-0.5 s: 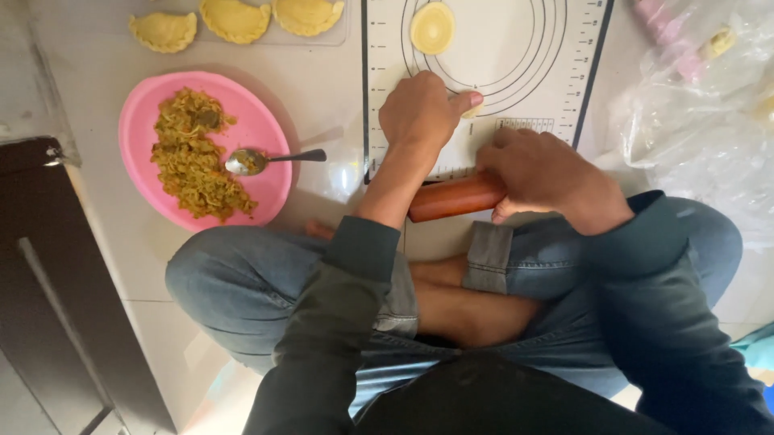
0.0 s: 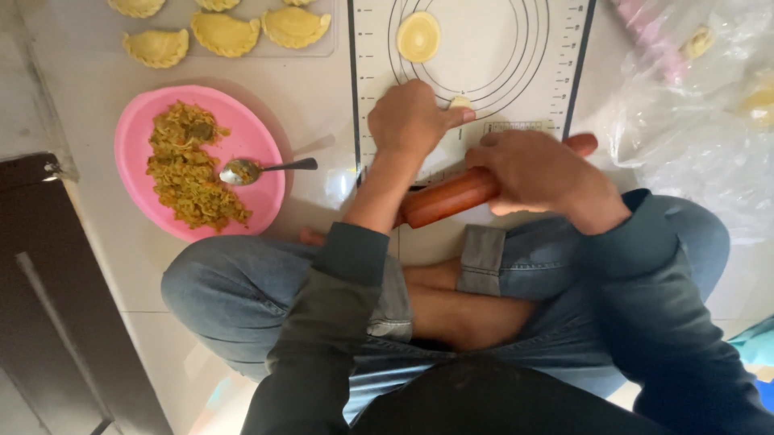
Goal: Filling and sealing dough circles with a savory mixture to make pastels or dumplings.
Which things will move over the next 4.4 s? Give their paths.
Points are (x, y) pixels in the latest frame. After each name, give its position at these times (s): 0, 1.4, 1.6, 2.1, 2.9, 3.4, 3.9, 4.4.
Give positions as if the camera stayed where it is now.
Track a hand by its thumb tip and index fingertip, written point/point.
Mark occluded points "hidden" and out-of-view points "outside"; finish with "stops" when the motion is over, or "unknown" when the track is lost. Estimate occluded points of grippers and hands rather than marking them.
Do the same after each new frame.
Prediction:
wooden rolling pin: (481, 186) (491, 97) (481, 124) (482, 126) (477, 103) (460, 112) (471, 119) (484, 142)
left hand: (474, 112)/(426, 121) (445, 129)/(423, 113) (453, 113)/(437, 90) (459, 111)/(459, 116) (395, 54)/(384, 63) (408, 128)/(390, 115) (419, 155)/(385, 134) (457, 129)/(459, 128)
right hand: (504, 206)/(477, 165) (502, 121)/(496, 79) (511, 151)/(505, 101) (518, 142)/(496, 105) (523, 133)/(505, 79) (479, 119)/(473, 92) (486, 147)/(482, 101) (527, 156)/(495, 119)

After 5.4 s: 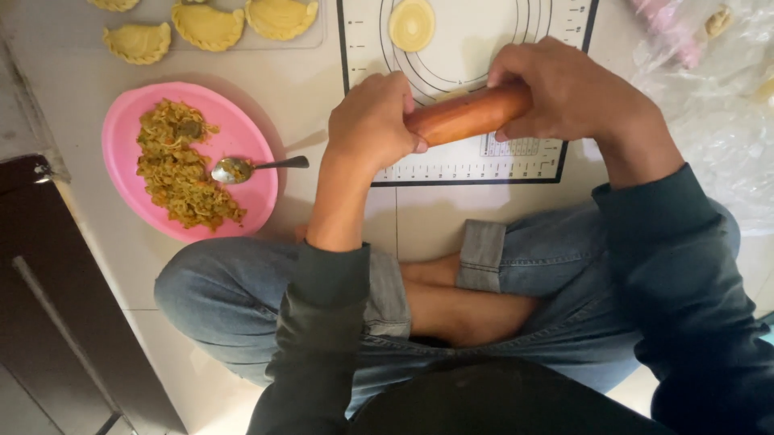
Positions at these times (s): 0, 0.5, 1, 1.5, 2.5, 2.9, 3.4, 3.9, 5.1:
wooden rolling pin: (485, 110) (476, 83) (476, 89) (470, 75) (497, 111) (497, 111) (501, 117) (506, 117) (475, 80)
small pale dough piece: (455, 97) (455, 97) (455, 97) hidden hidden (469, 93) (462, 94) (457, 89) (446, 109)
left hand: (421, 151)/(405, 119) (402, 93)/(399, 99) (408, 109)/(399, 104) (401, 98)/(391, 97) (464, 98)/(457, 107) (468, 103)/(462, 95) (454, 68)/(458, 77) (464, 84)/(462, 64) (406, 85)/(397, 70)
right hand: (519, 136)/(500, 88) (500, 84)/(493, 52) (497, 102)/(499, 62) (483, 76)/(486, 45) (540, 108)/(514, 72) (544, 116)/(517, 72) (543, 106)/(520, 79) (533, 101)/(521, 78) (492, 86)/(494, 55)

